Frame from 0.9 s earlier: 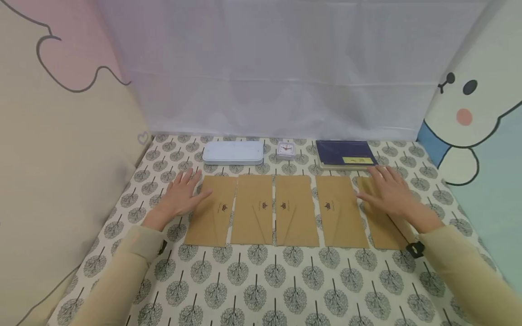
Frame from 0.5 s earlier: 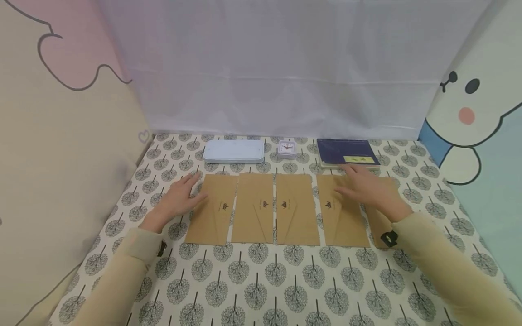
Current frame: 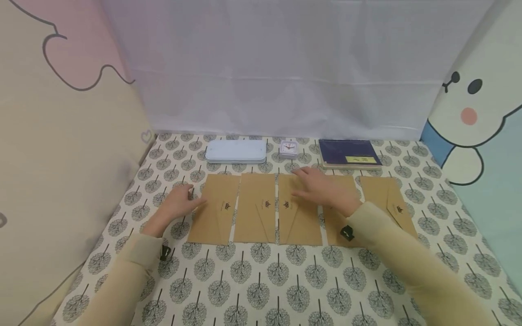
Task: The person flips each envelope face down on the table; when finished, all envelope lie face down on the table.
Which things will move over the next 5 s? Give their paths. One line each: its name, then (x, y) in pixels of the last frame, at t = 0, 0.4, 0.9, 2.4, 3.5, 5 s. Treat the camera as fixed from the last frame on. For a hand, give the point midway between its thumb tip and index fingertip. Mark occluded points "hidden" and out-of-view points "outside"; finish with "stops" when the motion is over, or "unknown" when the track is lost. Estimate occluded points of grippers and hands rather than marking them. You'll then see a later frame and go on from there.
left hand: (198, 194) (198, 200) (200, 200) (200, 211) (196, 204) (216, 191)
right hand: (290, 182) (271, 187) (251, 201) (232, 211) (231, 211) (218, 196)

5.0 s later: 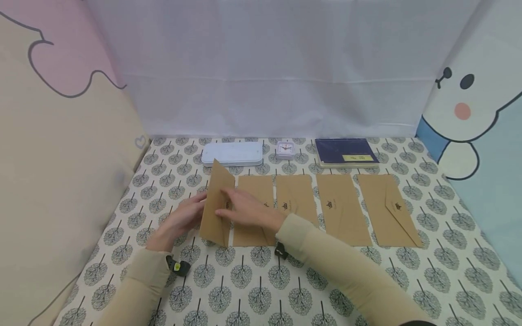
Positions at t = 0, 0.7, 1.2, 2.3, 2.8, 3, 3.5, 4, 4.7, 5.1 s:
left hand: (214, 195) (218, 195) (217, 199) (203, 203) (197, 205) (196, 207) (196, 208) (196, 208) (203, 204) (224, 209)
right hand: (217, 199) (213, 190) (213, 184) (226, 196) (226, 201) (226, 203) (227, 207) (227, 212) (232, 209) (244, 205)

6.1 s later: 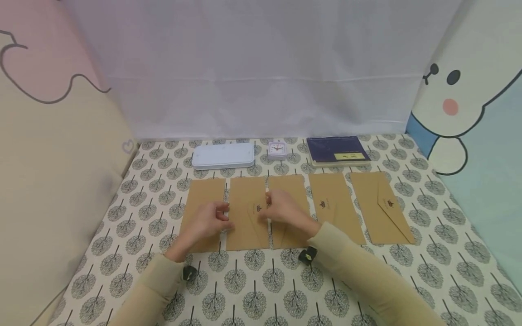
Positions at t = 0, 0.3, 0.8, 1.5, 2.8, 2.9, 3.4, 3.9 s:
brown paper envelope: (248, 212) (248, 212) (248, 212) (246, 210) (240, 207) (240, 206) (241, 202) (239, 197)
left hand: (230, 215) (230, 214) (231, 214) (236, 210) (241, 198) (240, 197) (242, 191) (238, 186)
right hand: (262, 214) (261, 212) (262, 212) (259, 199) (244, 201) (244, 201) (241, 202) (237, 202)

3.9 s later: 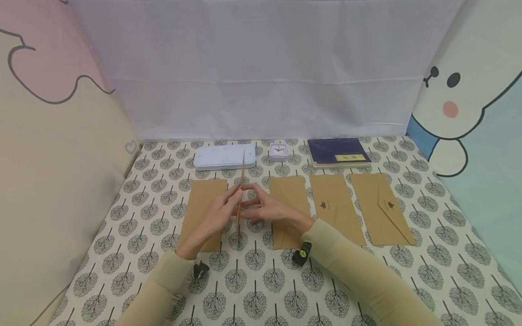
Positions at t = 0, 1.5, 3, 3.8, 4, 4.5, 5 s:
brown paper envelope: (241, 197) (245, 204) (247, 212) stops
left hand: (239, 187) (228, 199) (227, 216) (229, 218) (231, 217) (248, 211) (265, 211)
right hand: (238, 202) (251, 208) (256, 212) (258, 211) (263, 206) (288, 202) (300, 201)

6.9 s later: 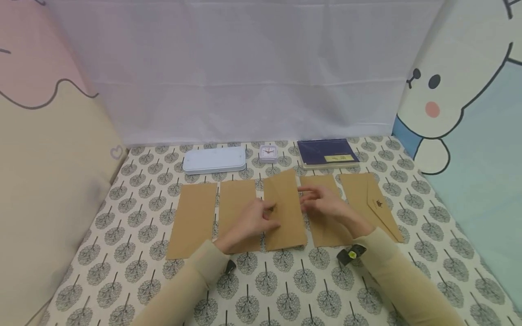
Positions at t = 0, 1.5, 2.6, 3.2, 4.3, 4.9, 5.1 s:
brown paper envelope: (284, 210) (278, 204) (278, 200) (282, 204) (283, 210) stops
left hand: (278, 215) (280, 196) (268, 188) (265, 199) (265, 215) stops
right hand: (300, 196) (280, 202) (278, 202) (287, 206) (290, 212) stops

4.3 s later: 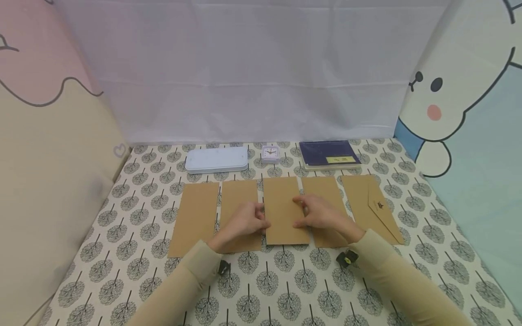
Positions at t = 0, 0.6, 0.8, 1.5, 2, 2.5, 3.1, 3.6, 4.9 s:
left hand: (266, 215) (267, 214) (267, 214) (272, 208) (288, 204) (303, 203) (312, 209) (306, 215) (313, 213)
right hand: (291, 212) (291, 214) (292, 214) (304, 203) (325, 201) (335, 202) (334, 202) (335, 201) (343, 199)

